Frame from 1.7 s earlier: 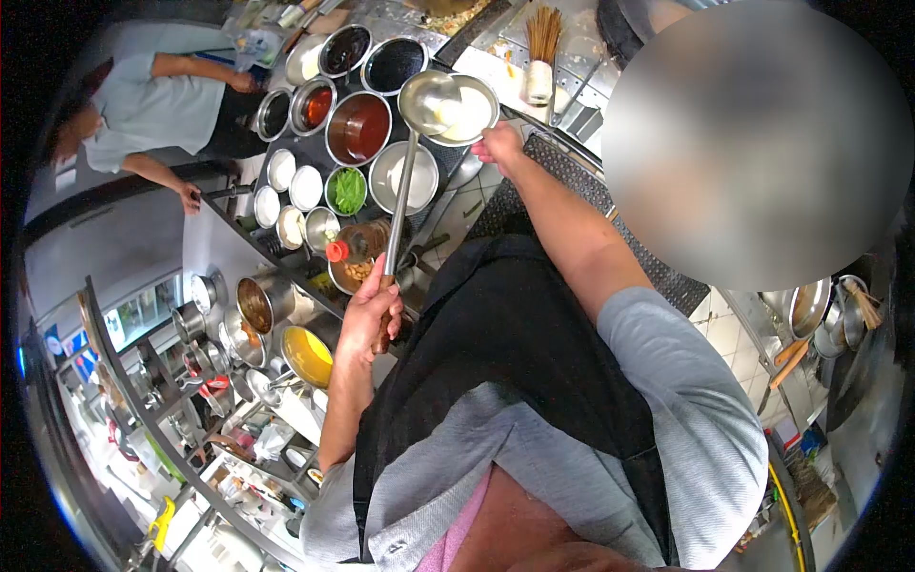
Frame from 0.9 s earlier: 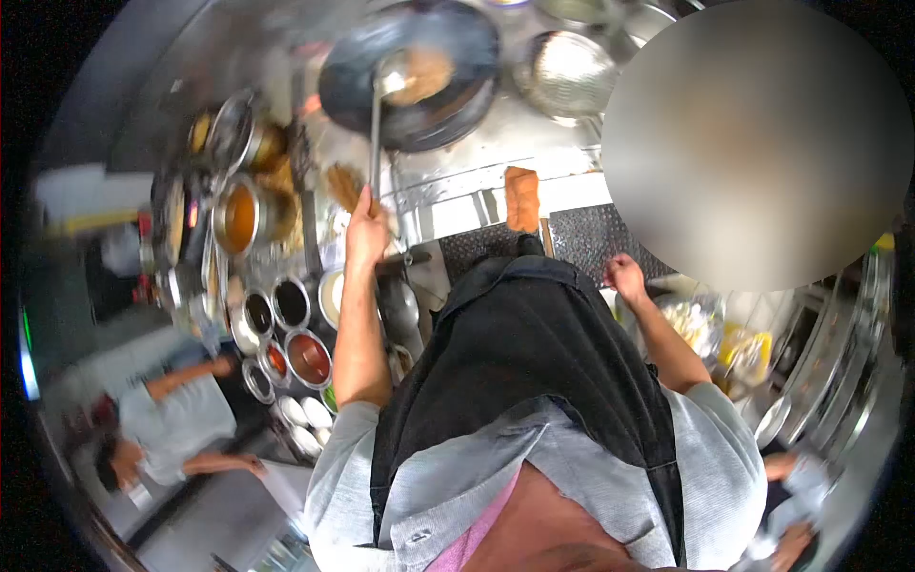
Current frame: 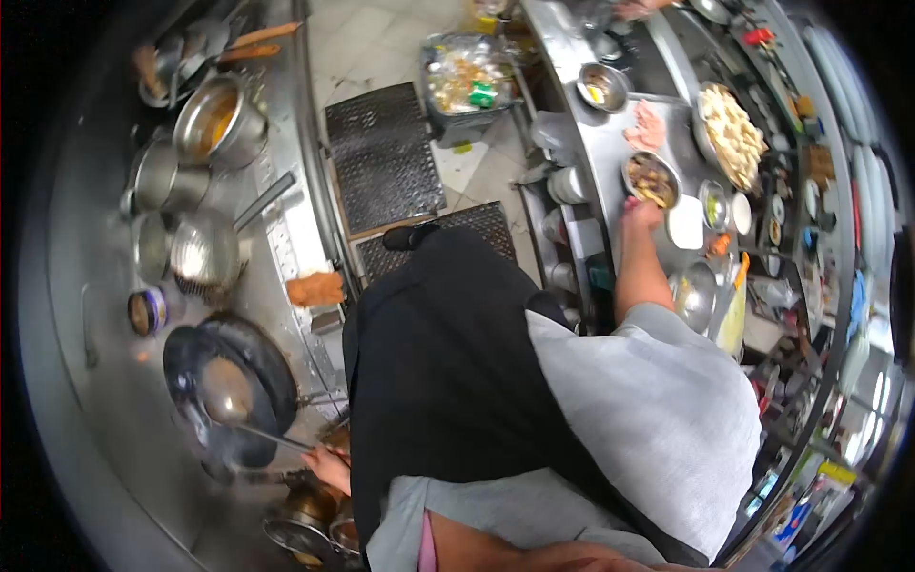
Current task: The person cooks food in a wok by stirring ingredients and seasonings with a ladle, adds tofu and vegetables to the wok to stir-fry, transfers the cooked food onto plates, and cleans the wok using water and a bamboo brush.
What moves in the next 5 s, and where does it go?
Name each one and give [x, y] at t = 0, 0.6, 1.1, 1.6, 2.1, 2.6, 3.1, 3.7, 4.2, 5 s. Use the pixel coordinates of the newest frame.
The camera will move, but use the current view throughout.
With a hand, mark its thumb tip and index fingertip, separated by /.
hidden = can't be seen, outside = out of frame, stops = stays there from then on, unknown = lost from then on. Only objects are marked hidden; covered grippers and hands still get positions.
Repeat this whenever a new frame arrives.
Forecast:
long steel ladle with wooden handle: [265, 435] [255, 430] [264, 449] [271, 442] [259, 467] [294, 454] [261, 434] [265, 469] [278, 474] [282, 462]
small steel bowl: [650, 180] [200, 265] [188, 434] [162, 236] [626, 109] [606, 84] hidden hidden hidden hidden
orange cloth: [315, 289] [315, 289] [315, 289] [315, 289] [315, 289] [315, 289] [315, 289] [281, 313] [276, 352] [281, 377]
left hand: [312, 445]/[297, 447] [303, 425]/[292, 435] [336, 434]/[319, 452] [295, 439]/[281, 449] [323, 497]/[302, 496] [361, 491]/[339, 488] [325, 462]/[306, 465] [328, 478]/[312, 486] [354, 478]/[336, 489] [346, 484]/[324, 485]
right hand: [649, 200]/[644, 197] [213, 232]/[211, 231] [175, 405]/[175, 407] [182, 214]/[182, 208] [629, 133]/[630, 135] [608, 88]/[612, 83] [299, 266]/[297, 251] [253, 325]/[263, 335] [242, 361]/[260, 384] [264, 393]/[265, 392]

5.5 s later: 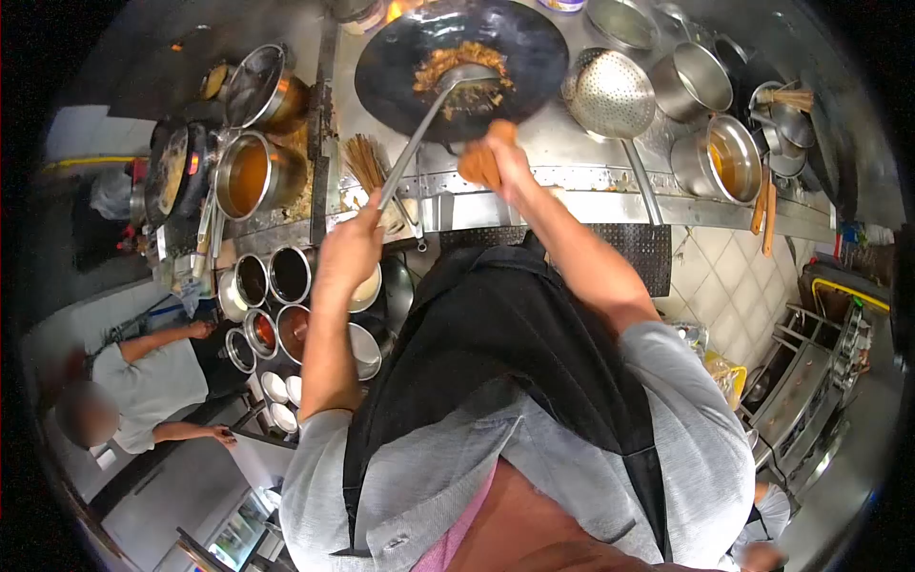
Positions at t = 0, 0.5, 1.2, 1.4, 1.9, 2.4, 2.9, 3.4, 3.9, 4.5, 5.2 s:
long steel ladle with wooden handle: [415, 140] [387, 89] [411, 149] [410, 142] [414, 140] [373, 135] [464, 144] [405, 132] [434, 128] [496, 186] [633, 472]
black wok: [462, 71] [461, 63] [462, 72] [473, 94] [472, 93] [491, 81] [497, 93] [479, 83] [496, 99] [510, 105] [489, 346]
orange cloth: [485, 157] [484, 135] [484, 147] [506, 214] [504, 211] [513, 209] [527, 202] [528, 167] [538, 226] [594, 207] [616, 271]
left hand: [379, 229]/[378, 194] [362, 173]/[353, 147] [365, 244]/[360, 209] [377, 261]/[366, 223] [373, 261]/[366, 218] [362, 226]/[357, 198] [425, 196]/[449, 184] [373, 191]/[382, 187] [396, 197]/[404, 189] [503, 287]/[487, 246] [699, 453]/[658, 456]
right hand: [485, 144]/[479, 145] [483, 119]/[475, 119] [483, 133]/[478, 133] [503, 189]/[491, 182] [507, 187]/[495, 182] [513, 183]/[514, 170] [525, 173]/[515, 171] [526, 142]/[513, 146] [535, 209]/[536, 195] [594, 191]/[581, 190] [626, 301]/[612, 305]

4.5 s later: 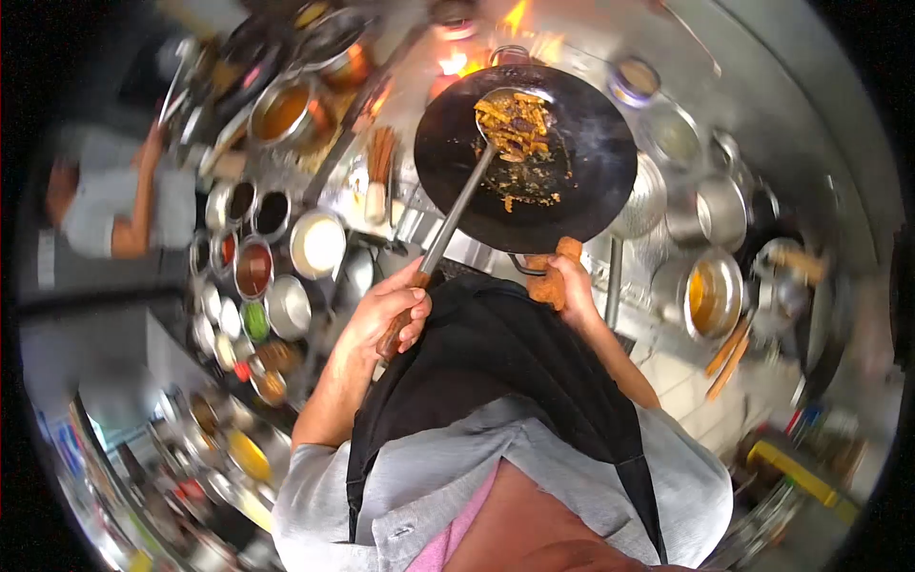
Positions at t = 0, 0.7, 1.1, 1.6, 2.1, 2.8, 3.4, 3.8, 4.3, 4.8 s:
long steel ladle with wooden handle: [459, 207] [471, 530] outside outside outside [460, 510] [527, 496] outside outside [363, 401]
black wok: [525, 157] [397, 352] [392, 460] [406, 426] [413, 416] [422, 406] [445, 369] [435, 325] [490, 134] [531, 100]
orange cloth: [552, 277] [551, 361] [508, 455] [526, 446] [535, 431] [539, 412] [547, 378] [566, 357] [597, 227] [585, 161]
left hand: [420, 294]/[428, 256] [549, 545]/[508, 530] outside [466, 569]/outside outside [531, 520]/[501, 519] [576, 524]/[554, 506] [487, 568]/outside [474, 569]/outside [463, 450]/[443, 444]
right hand: [554, 258]/[544, 254] [534, 367]/[521, 367] [489, 465]/[483, 459] [505, 453]/[498, 446] [516, 440]/[507, 431] [520, 418]/[515, 411] [532, 382]/[530, 382] [549, 362]/[538, 353] [587, 205]/[575, 217] [586, 142]/[570, 144]

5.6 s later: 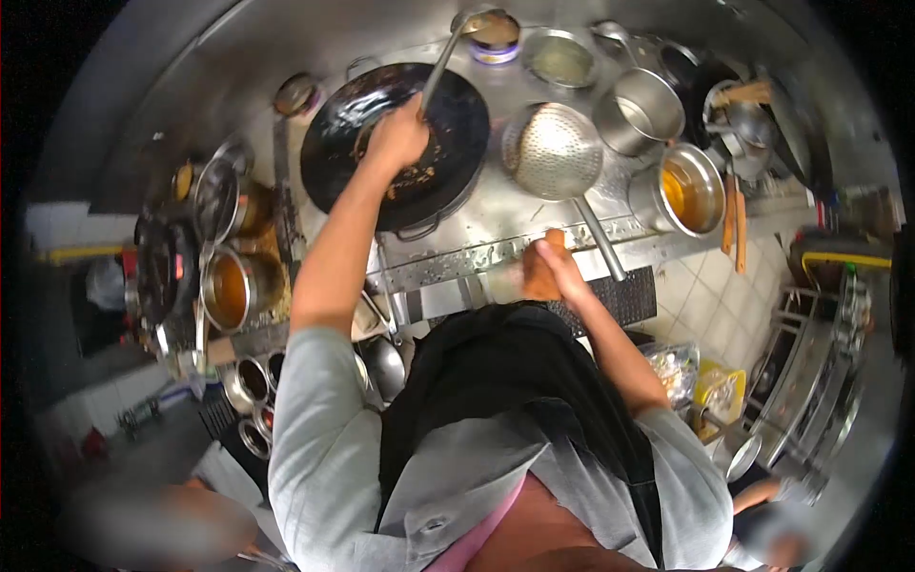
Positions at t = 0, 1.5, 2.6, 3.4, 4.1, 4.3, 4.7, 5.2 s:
long steel ladle with wooden handle: [440, 67] [525, 144] [576, 112] [518, 141] [342, 248] [390, 191] [593, 103] [594, 103]
orange cloth: [540, 269] [630, 345] [666, 385] [582, 299] [504, 284] stops
left hand: [422, 122]/[421, 95] [505, 184]/[523, 180] [584, 155]/[576, 136] [498, 178]/[502, 186] [369, 328]/[347, 298] [430, 271]/[398, 242] [611, 128]/[609, 125] [583, 118]/[585, 120]
right hand: [541, 244]/[536, 246] [638, 327]/[628, 327] [662, 372]/[654, 381] [580, 293]/[587, 278] [511, 298]/[523, 269] [555, 301]/[567, 281] [653, 371]/[659, 372] [647, 351]/[652, 348]

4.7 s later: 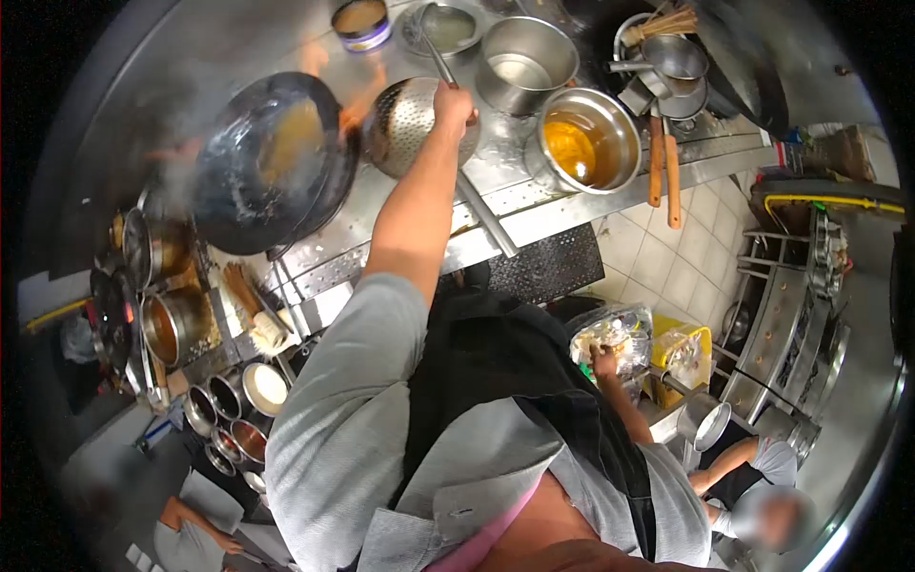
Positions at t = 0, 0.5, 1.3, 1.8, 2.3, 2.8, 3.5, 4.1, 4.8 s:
long steel ladle with wooden handle: [442, 67] [405, 70] [173, 297] [205, 257] [210, 304] [212, 294] [200, 280] [203, 285] [210, 266]
bamboo wok brush: [250, 305] [250, 305] [231, 288] [252, 273] [259, 174] [259, 186] [242, 194] [211, 147] [276, 161]
left hand: [468, 90]/[466, 86] [394, 92]/[397, 94] [189, 347]/[190, 314] [229, 315]/[221, 285] [228, 347]/[235, 336] [229, 337]/[233, 326] [209, 313]/[215, 293] [211, 356]/[208, 339] [210, 339]/[205, 344]
right hand: [589, 344]/[598, 343] [569, 328]/[577, 323] [267, 333]/[269, 316] [286, 342]/[284, 294] [276, 182]/[269, 159] [274, 186]/[266, 166] [273, 211]/[267, 181] [236, 178]/[229, 142] [291, 181]/[298, 148]

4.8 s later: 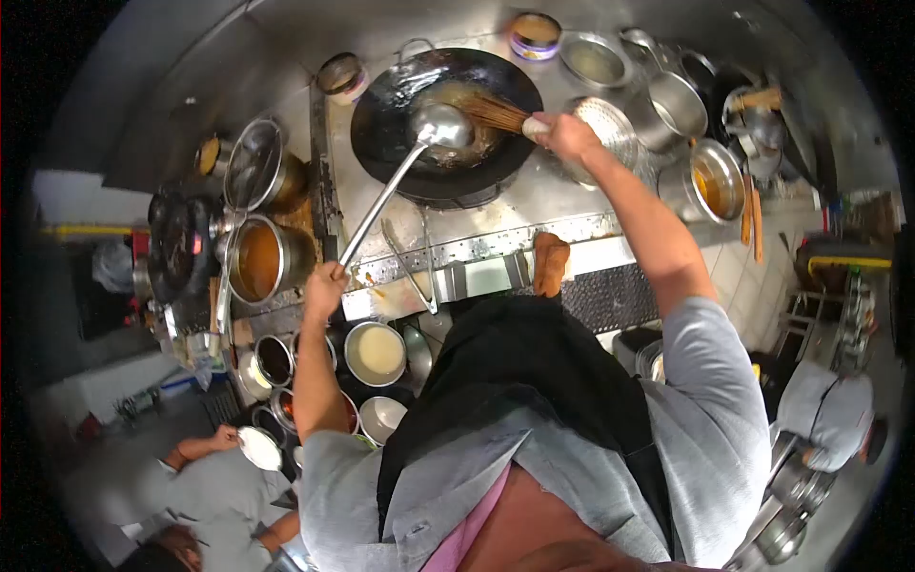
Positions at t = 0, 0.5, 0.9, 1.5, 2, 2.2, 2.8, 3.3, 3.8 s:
long steel ladle with wooden handle: [386, 193] [541, 150] [707, 206] stops
bamboo wok brush: [508, 117] [680, 175] [757, 274] [534, 142] [485, 129] [474, 108] [484, 142] [466, 166] [446, 116]
left hand: [346, 277]/[336, 280] [517, 263]/[510, 267] [694, 251]/[690, 229] [505, 197]/[493, 156] [474, 152]/[463, 129] [470, 125]/[457, 111] [472, 156]/[462, 134] [447, 184]/[443, 163] [444, 132]/[432, 117]
right hand: [534, 138]/[538, 114] [681, 230]/[690, 213] [742, 316]/[751, 306] [560, 250]/[564, 213] [469, 202]/[471, 202] [470, 204]/[474, 204] [479, 203]/[477, 208] stops

